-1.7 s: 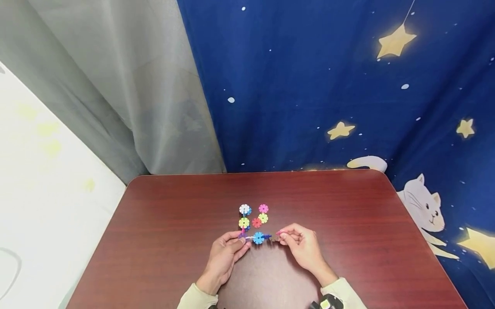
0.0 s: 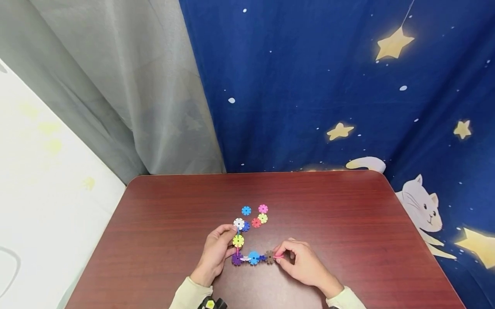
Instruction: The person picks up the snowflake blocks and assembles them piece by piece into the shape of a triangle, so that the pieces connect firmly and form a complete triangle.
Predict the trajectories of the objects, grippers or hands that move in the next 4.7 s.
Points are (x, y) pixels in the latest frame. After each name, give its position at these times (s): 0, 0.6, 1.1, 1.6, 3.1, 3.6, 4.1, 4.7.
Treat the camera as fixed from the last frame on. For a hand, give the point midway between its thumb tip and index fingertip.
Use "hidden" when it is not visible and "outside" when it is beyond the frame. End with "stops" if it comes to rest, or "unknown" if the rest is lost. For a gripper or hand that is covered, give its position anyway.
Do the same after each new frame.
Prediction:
multicolored snowflake block chain: (238, 241) (240, 244) (240, 243) (241, 240) (247, 238) stops
pink snowflake block: (263, 209) (263, 209) (263, 209) (265, 211) (254, 221) stops
left hand: (233, 229) (234, 230) (235, 229) (235, 225) (242, 224) stops
right hand: (272, 260) (267, 232) (258, 208) (261, 211) (248, 223) (256, 219) stops

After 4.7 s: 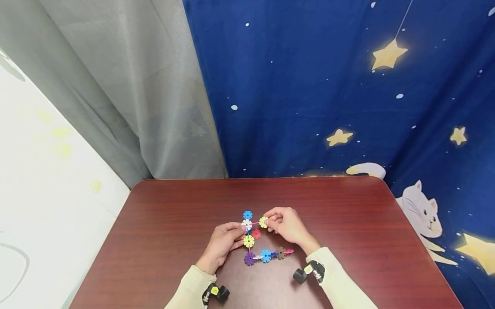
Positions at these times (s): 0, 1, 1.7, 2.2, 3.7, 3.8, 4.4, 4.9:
multicolored snowflake block chain: (248, 241) (249, 244) (243, 242) (241, 243) (243, 246) (242, 247) stops
pink snowflake block: (254, 223) (254, 226) (246, 224) (247, 225) (248, 227) (247, 228) stops
yellow snowflake block: (264, 222) (260, 225) (253, 223) (254, 224) (254, 227) (254, 228) stops
red snowflake block: (256, 233) (256, 233) (257, 233) (263, 225) (261, 227) stops
right hand: (260, 222) (255, 223) (253, 237) (257, 227) (255, 229) (255, 229) (253, 215) (242, 216)

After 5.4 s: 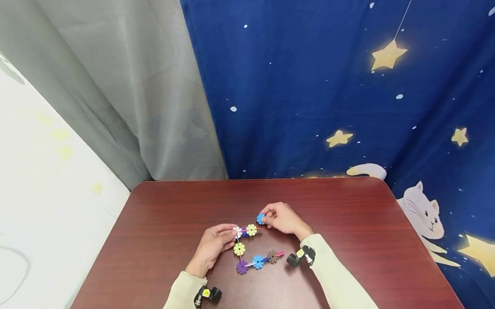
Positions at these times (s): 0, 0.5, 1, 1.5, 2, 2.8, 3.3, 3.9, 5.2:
multicolored snowflake block chain: (239, 249) (241, 247) (242, 248) (242, 251) (240, 252) (238, 262) (236, 268) (234, 273) (233, 272)
yellow snowflake block: (251, 230) (253, 228) (254, 229) (254, 230) (254, 233) (249, 239) (242, 245) (237, 248) (236, 247)
light blue snowflake block: (261, 219) (271, 224) (270, 227) (269, 229) (268, 230) (261, 233) (254, 234) (250, 237) (248, 235)
dark blue snowflake block: (244, 233) (244, 233) (244, 233) (244, 233) (244, 233) (244, 233) (244, 233) (244, 233) (256, 229)
left hand: (233, 231) (234, 230) (236, 229) (236, 232) (236, 234) (245, 233) (246, 236) (242, 239) (240, 236)
right hand: (256, 219) (266, 224) (264, 228) (263, 229) (261, 230) (254, 232) (248, 231) (242, 230) (252, 230)

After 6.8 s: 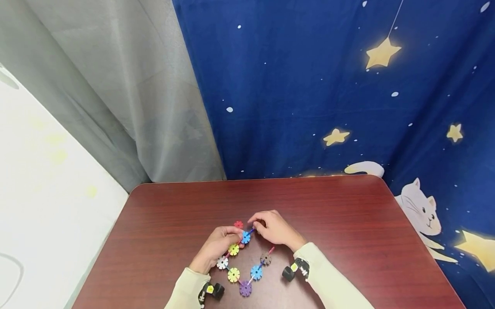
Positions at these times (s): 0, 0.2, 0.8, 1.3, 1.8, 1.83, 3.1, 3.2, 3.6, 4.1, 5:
multicolored snowflake block chain: (234, 275) (234, 277) (233, 280) (234, 279) (234, 278) (234, 278) (231, 279) (230, 279) (234, 277) (239, 277) (251, 275)
pink snowflake block: hidden hidden (226, 261) (226, 260) (226, 260) (226, 260) (224, 261) (224, 260) (226, 260) (227, 260) (236, 264)
dark blue snowflake block: (251, 230) (249, 232) (246, 234) (245, 232) (246, 231) (246, 232) (245, 234) (245, 234) (245, 231) (241, 229) (240, 229)
red snowflake block: (238, 225) (238, 225) (240, 226) (247, 223) (252, 225) (252, 225) (249, 229) (249, 229) (249, 225) (243, 222) (240, 221)
right hand: (246, 224) (240, 223) (235, 227) (242, 222) (248, 224) (248, 225) (244, 229) (243, 229) (244, 225) (259, 228) (263, 240)

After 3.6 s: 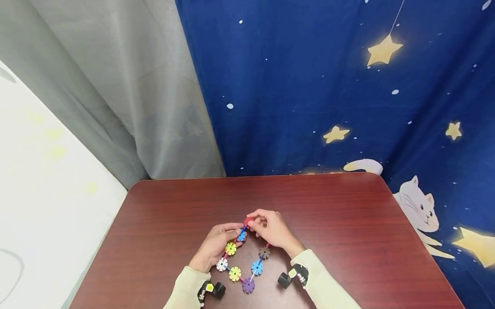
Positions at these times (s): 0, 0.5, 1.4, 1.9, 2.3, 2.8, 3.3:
multicolored snowflake block chain: (234, 274) (239, 273) (251, 272) (255, 274) stops
pink snowflake block: (226, 257) (227, 257) (236, 260) (239, 265) (235, 265) (236, 266) (238, 268)
yellow snowflake block: (230, 249) (230, 248) (237, 251) (239, 256) stops
right hand: (244, 222) (259, 225) (263, 237) (257, 234) (249, 235) stops

